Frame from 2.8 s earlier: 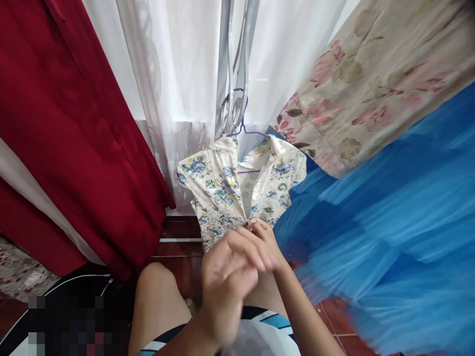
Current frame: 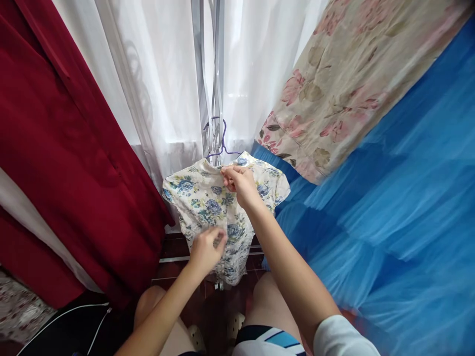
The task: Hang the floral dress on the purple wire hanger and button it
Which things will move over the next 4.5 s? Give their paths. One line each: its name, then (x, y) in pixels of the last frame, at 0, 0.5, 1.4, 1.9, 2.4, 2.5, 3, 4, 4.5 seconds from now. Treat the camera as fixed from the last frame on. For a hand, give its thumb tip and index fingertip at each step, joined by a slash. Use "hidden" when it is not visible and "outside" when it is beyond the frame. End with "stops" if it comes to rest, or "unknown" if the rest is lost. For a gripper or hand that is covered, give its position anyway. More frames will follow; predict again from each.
white dress with blue floral print: (223, 213) (220, 212) (248, 221) (245, 250) (226, 268) (216, 259) (199, 227) (238, 219) (221, 230)
left hand: (224, 237)/(226, 237) (203, 155)/(204, 160) (242, 215)/(243, 221) (248, 229)/(251, 216) (191, 246)/(185, 251) (178, 230)/(178, 231) (172, 189)/(175, 192) (177, 172)/(177, 167) (189, 160)/(185, 173)
right hand: (222, 169)/(222, 174) (225, 184)/(230, 191) (251, 224)/(254, 228) (243, 223)/(234, 237) (250, 231)/(243, 229) (242, 210)/(233, 197) (223, 189)/(230, 197) (269, 178)/(264, 190) (254, 180)/(243, 187)

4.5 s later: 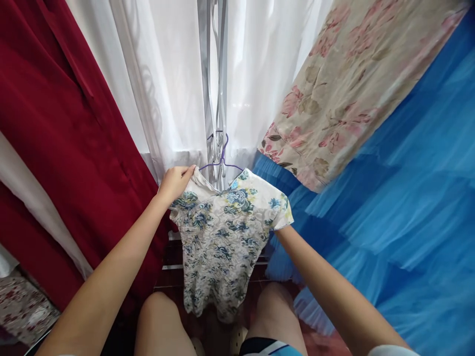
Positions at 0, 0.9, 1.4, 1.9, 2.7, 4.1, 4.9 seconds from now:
white dress with blue floral print: (224, 235) hidden hidden (210, 238) (212, 227) (216, 218) (230, 261)
purple wire hanger: (222, 166) hidden hidden (210, 169) stops
right hand: (255, 188)/(245, 194) (259, 337)/(219, 296) (240, 308)/(227, 306) (226, 247)/(224, 250) (212, 253)/(214, 264) (224, 209)/(225, 215) (233, 229)/(235, 229)

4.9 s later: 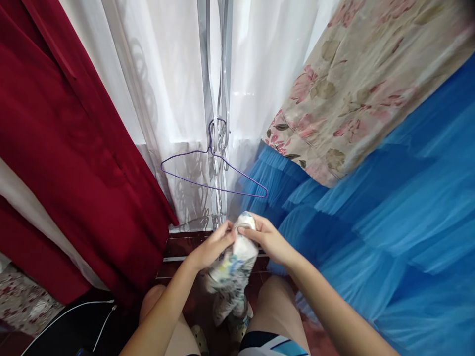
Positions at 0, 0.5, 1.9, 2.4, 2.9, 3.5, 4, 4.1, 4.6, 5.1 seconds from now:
white dress with blue floral print: (234, 265) (242, 235) (221, 224) (150, 289) (215, 230) (221, 225) (213, 231) (215, 233) (241, 225) (232, 234)
purple wire hanger: (212, 165) (212, 165) (175, 152) (170, 190) (239, 148) (229, 162) stops
left hand: (239, 233)/(242, 236) (212, 229)/(204, 238) (171, 167)/(174, 169) unknown
right hand: (238, 230)/(239, 229) (252, 158)/(255, 154) (251, 156)/(248, 171) (217, 237)/(222, 184) (265, 194)/(271, 162) (252, 227)/(250, 222) (217, 242)/(221, 250) (222, 247)/(226, 254) (239, 217)/(239, 226) (234, 176)/(235, 185)

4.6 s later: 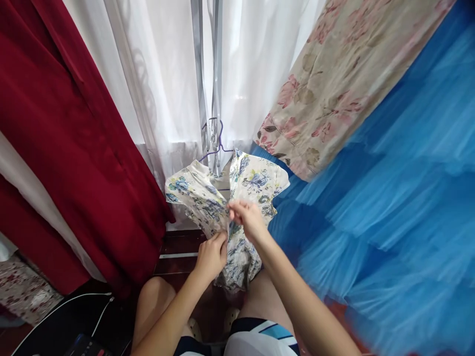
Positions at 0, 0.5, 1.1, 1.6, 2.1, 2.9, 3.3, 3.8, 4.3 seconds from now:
white dress with blue floral print: (230, 213) (220, 218) (219, 207) (237, 220) (237, 214) (253, 233) (252, 220) (217, 218) (212, 214)
left hand: (223, 245)/(228, 243) (212, 189)/(214, 178) (162, 177)/(166, 182) (229, 202)/(230, 207) (237, 196)/(244, 203) (247, 215)/(245, 212) (241, 221)/(240, 222) (173, 204)/(172, 209) (172, 184)/(170, 186)
right hand: (227, 204)/(227, 212) (222, 168)/(223, 176) (230, 205)/(234, 211) (240, 214)/(241, 221) (239, 202)/(223, 212) (275, 219)/(271, 219) (263, 192)/(256, 191) (245, 188)/(241, 188) (245, 191)/(243, 192)

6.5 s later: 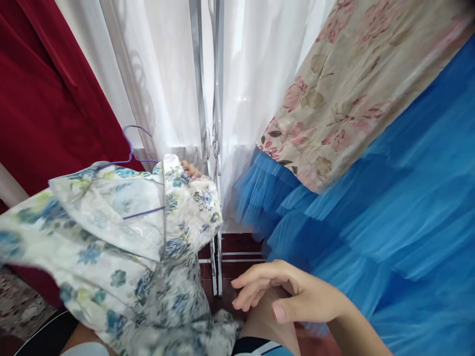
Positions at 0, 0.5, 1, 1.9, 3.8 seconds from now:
white dress with blue floral print: hidden hidden (199, 235) (208, 230) (250, 255)
right hand: (279, 328)/(236, 288) (243, 295)/(225, 289) (213, 255)/(213, 265) (211, 181)/(212, 187) unknown

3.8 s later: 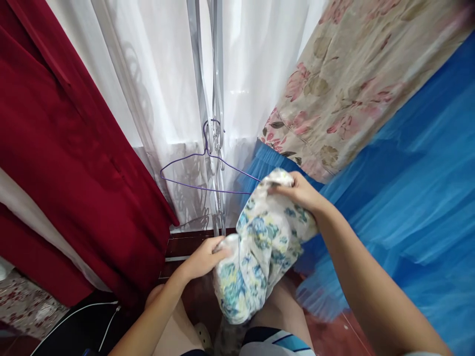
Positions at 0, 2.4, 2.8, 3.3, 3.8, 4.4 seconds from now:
white dress with blue floral print: (258, 247) (215, 225) (214, 220) (215, 221) (208, 230) (234, 220)
purple wire hanger: (209, 166) (240, 150) (228, 147) (224, 154) stops

